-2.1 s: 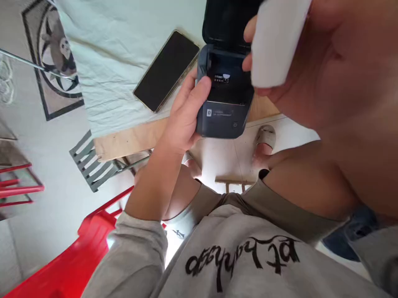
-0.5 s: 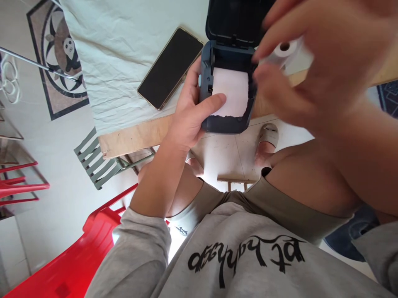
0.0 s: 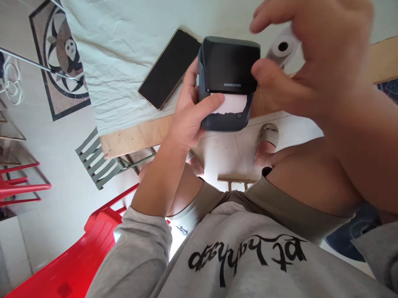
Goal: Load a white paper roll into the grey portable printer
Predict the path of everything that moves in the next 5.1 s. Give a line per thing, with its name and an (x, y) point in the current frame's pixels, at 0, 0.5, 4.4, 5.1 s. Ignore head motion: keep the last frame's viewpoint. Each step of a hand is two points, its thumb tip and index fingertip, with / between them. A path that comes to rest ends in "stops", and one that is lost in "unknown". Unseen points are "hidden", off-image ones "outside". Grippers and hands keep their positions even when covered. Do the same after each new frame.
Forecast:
white paper roll with wide core: (230, 103) (226, 112) hidden hidden
left hand: (225, 90)/(216, 55) (220, 79)/(222, 67) (218, 70)/(231, 69) (217, 73)/(228, 71)
right hand: (265, 70)/(255, 31) (268, 64)/(253, 52) (287, 59)/(289, 13) (279, 55)/(282, 18)

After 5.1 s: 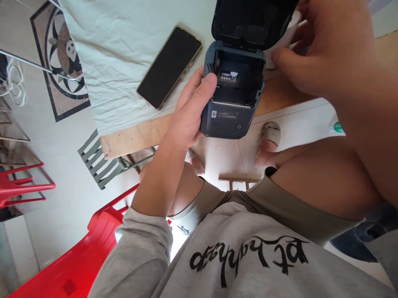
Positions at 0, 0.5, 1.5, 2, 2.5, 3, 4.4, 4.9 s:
white paper roll with narrow core: (281, 41) (283, 38) (287, 45) (287, 42) (289, 40) (289, 39) hidden hidden
left hand: (214, 71)/(226, 69) (215, 69)/(225, 69) (214, 68)/(225, 68) (214, 70)/(226, 69) (214, 68)/(225, 68) (215, 69)/(225, 70) (209, 68)/(219, 72) (206, 73)/(219, 72)
right hand: (279, 51)/(282, 11) (284, 53)/(279, 21) (279, 60)/(271, 36) (283, 58)/(272, 33) (275, 59)/(274, 27) (275, 60)/(275, 28) unknown

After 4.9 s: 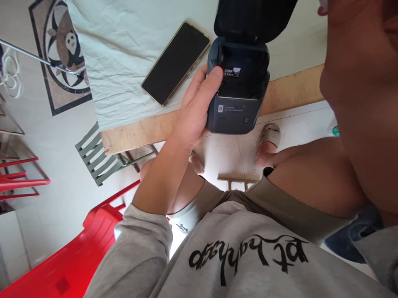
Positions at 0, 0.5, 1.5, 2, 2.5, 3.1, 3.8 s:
white paper roll with narrow core: hidden (274, 51) (275, 51) (270, 53) (258, 67) (254, 77) (248, 73)
left hand: (219, 68)/(230, 69) (224, 68)/(236, 67) (224, 71)/(238, 65) (224, 69)/(238, 64) (227, 71)/(238, 65) (224, 68)/(233, 72) (223, 69)/(234, 71)

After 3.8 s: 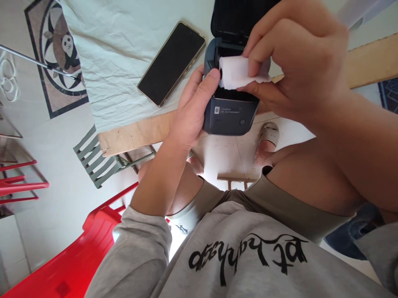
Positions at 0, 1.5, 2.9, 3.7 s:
white paper roll with narrow core: (243, 72) (238, 88) (233, 97) (236, 100)
left hand: (217, 69)/(228, 70) (234, 96)/(222, 50) (232, 87)/(220, 57) (226, 76)/(222, 59)

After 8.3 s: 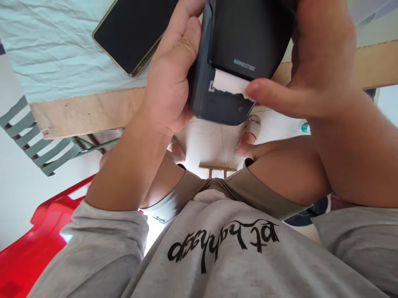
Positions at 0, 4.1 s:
grey portable printer: (239, 54) (239, 65)
white paper roll with narrow core: (231, 84) (301, 28)
left hand: (199, 8)/(234, 2) (223, 24)/(239, 11)
right hand: (269, 88)/outside outside/(256, 15)

